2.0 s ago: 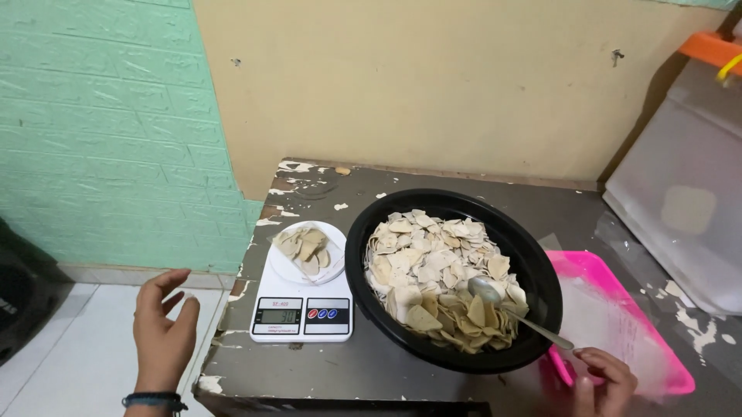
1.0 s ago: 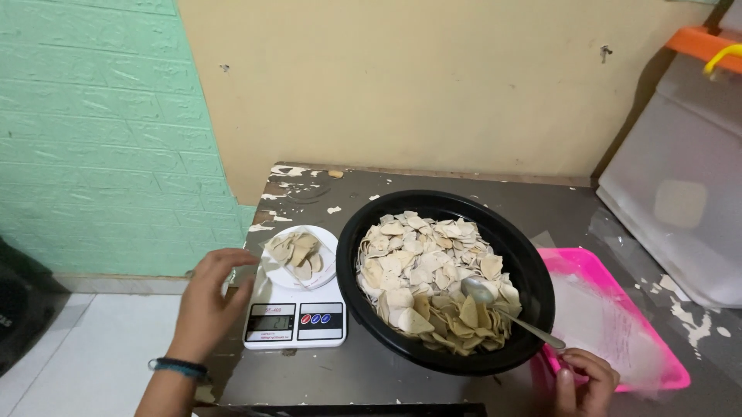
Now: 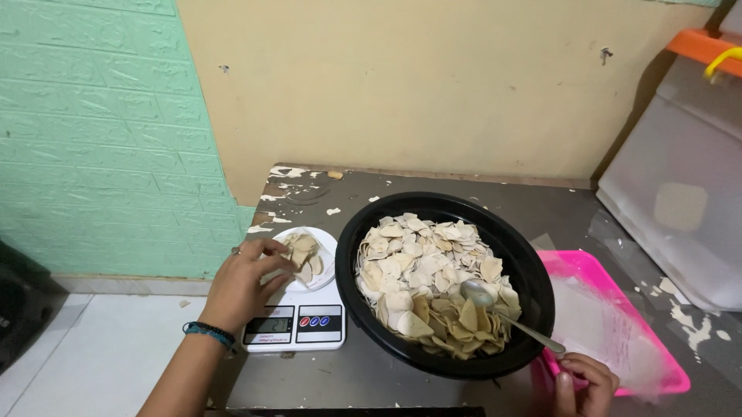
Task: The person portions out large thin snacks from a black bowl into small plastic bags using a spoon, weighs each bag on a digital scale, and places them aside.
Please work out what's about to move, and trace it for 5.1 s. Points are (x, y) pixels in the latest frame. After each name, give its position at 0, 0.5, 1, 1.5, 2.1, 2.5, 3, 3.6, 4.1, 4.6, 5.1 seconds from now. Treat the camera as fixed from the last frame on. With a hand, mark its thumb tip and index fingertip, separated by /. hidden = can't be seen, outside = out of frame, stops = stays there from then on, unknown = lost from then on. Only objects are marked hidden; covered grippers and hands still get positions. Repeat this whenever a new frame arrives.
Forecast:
small clear plastic bag of snacks: (298, 255) (285, 231) (278, 266) (405, 337) (420, 351) (347, 333) (364, 310) (402, 253) (399, 251) (404, 262) (413, 267)
metal spoon: (509, 320) (512, 320) (514, 319) (514, 319) (514, 319) (509, 320) (518, 270) (489, 282) (489, 290) (508, 265) (483, 215)
left hand: (290, 276)/(292, 272) (263, 223)/(260, 221) (224, 260)/(229, 251) (402, 381)/(396, 372) (434, 414)/(438, 353) (367, 379)/(359, 324) (387, 360)/(376, 308) (422, 295)/(414, 249) (416, 298)/(407, 249) (416, 300)/(402, 246) (424, 303)/(420, 261)
right hand: (562, 371)/(567, 366) (565, 369)/(567, 364) (628, 413)/(629, 387) (411, 384)/(423, 336) (438, 405)/(412, 338) (519, 332)/(539, 324) (554, 268)/(541, 266) (509, 280)/(499, 279) (506, 287)/(499, 289) (535, 263)/(526, 266) (511, 210)/(503, 208)

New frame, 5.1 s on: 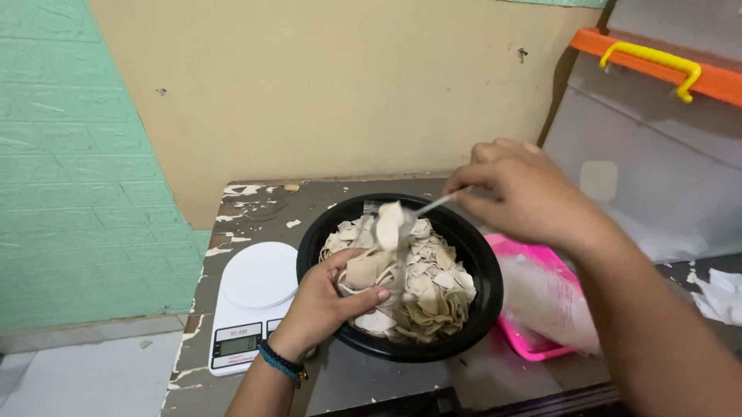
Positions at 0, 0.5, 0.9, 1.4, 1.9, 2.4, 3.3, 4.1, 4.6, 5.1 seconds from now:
small clear plastic bag of snacks: (373, 263) (371, 259) (354, 247) (244, 254) (263, 261) (267, 266) (265, 266) (265, 266) (259, 264) (254, 249)
metal spoon: (431, 206) (455, 191) (481, 279) (455, 290) stops
left hand: (387, 294)/(379, 256) (377, 286)/(368, 250) (361, 270)/(356, 245) (255, 266)/(246, 256) (273, 265)/(251, 263) (259, 259)/(242, 269) (179, 305)/(175, 304) (239, 262)/(228, 291) (235, 261)/(236, 269) (233, 260)/(237, 260)
right hand: (453, 198)/(447, 197) (495, 202)/(492, 181) (505, 281)/(504, 274) (504, 300)/(514, 273) (539, 317)/(537, 302) (513, 340)/(515, 328) (512, 340)/(512, 333) stops

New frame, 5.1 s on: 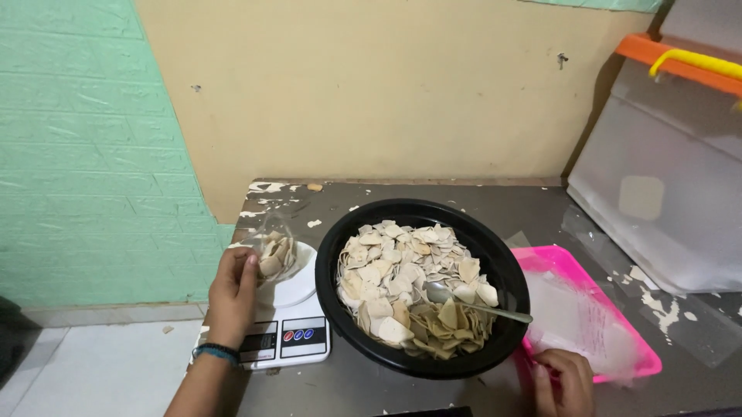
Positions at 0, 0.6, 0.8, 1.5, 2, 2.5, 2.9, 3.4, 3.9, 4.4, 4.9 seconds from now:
small clear plastic bag of snacks: (272, 250) (310, 235) (354, 237) (367, 237) (381, 245) (388, 246) stops
metal spoon: (477, 307) (477, 307) (477, 307) (485, 275) (504, 336) (502, 316) (508, 332) (499, 295) (498, 288) (494, 296) (501, 280)
left hand: (252, 259)/(255, 260) (272, 237)/(284, 242) (358, 259)/(338, 232) (379, 262)/(361, 235) (393, 271)/(376, 236) (397, 274)/(378, 231) (397, 275)/(380, 234) (398, 276)/(385, 240) stops
right hand: (538, 366)/(537, 359) (547, 364)/(541, 357) (528, 344)/(542, 311) (513, 279)/(496, 275) (543, 368)/(527, 363) (536, 314)/(522, 315) (545, 335)/(529, 338) (531, 305)/(521, 305) (534, 300)/(523, 297) (538, 299)/(520, 298) (532, 277)/(518, 287)

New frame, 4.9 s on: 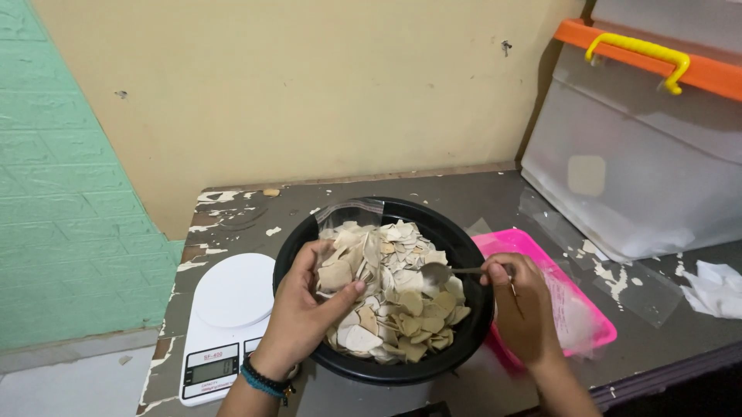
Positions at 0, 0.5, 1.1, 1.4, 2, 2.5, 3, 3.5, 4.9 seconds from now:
small clear plastic bag of snacks: (349, 253) (351, 254) (368, 269) (362, 273) (364, 278) (362, 277) (238, 240) (239, 278) (236, 285)
metal spoon: (465, 271) (456, 264) (470, 192) (423, 223) (421, 243) (427, 243) (556, 274) (527, 302) (476, 301)
left hand: (360, 285)/(341, 246) (360, 288)/(345, 246) (371, 304)/(362, 257) (368, 305)/(360, 255) (371, 305)/(371, 257) (365, 301)/(368, 261) (246, 255)/(240, 231) (249, 278)/(216, 274) (162, 313)/(159, 313)
right hand: (494, 265)/(482, 276) (488, 244)/(476, 254) (526, 164)/(514, 172) (456, 216)/(441, 228) (466, 249)/(449, 258) (476, 253)/(458, 263) (632, 283)/(617, 288) (587, 312)/(576, 311) (527, 321)/(515, 320)

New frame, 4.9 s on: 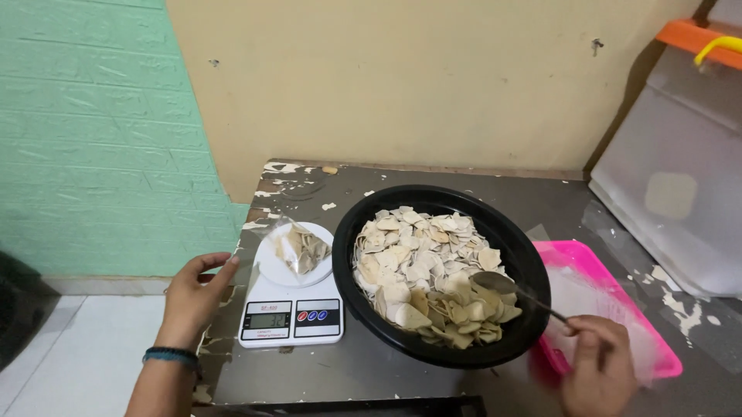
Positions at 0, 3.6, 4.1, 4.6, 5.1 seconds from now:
metal spoon: (532, 300) (494, 303) stops
empty clear plastic bag: hidden hidden hidden (632, 333) (454, 222)
left hand: (235, 259)/(231, 259) (277, 191)/(279, 179) (268, 275)/(271, 264) (261, 266)/(262, 258) (452, 250)/(444, 225)
right hand: (587, 328)/(573, 326) (544, 305)/(552, 281) (560, 342)/(558, 318) (653, 303)/(649, 310) (483, 229)/(470, 223)

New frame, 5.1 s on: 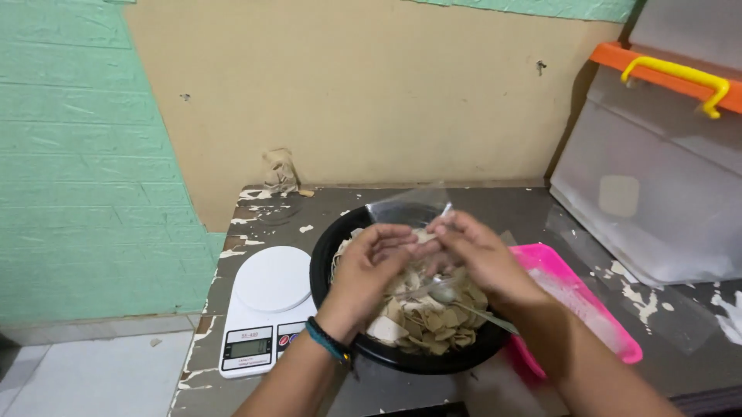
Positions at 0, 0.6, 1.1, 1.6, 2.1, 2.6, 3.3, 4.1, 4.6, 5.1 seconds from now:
metal spoon: (471, 309) (471, 309) (457, 307) (473, 288) (474, 277) (462, 302) (453, 290) (432, 305) (426, 310) (423, 297)
empty clear plastic bag: (414, 226) (421, 267) (399, 245) (400, 254) (418, 267) (452, 318) (448, 306) (425, 289) (427, 274) (411, 268)
left hand: (414, 251)/(406, 229) (407, 262)/(368, 202) (390, 252)/(393, 250) (387, 254)/(393, 249) (409, 273)/(405, 267) (438, 313)/(445, 296) (448, 331)/(462, 303) (377, 250)/(385, 245) (376, 248)/(386, 242) (359, 249)/(377, 253)
right hand: (439, 229)/(429, 225) (447, 260)/(447, 251) (463, 321)/(495, 317) (500, 287)/(508, 295) (509, 285)/(507, 326) (490, 306)/(493, 307) (491, 298)/(481, 290) (457, 320)/(446, 319) (430, 326)/(424, 313) (464, 313)/(444, 320)

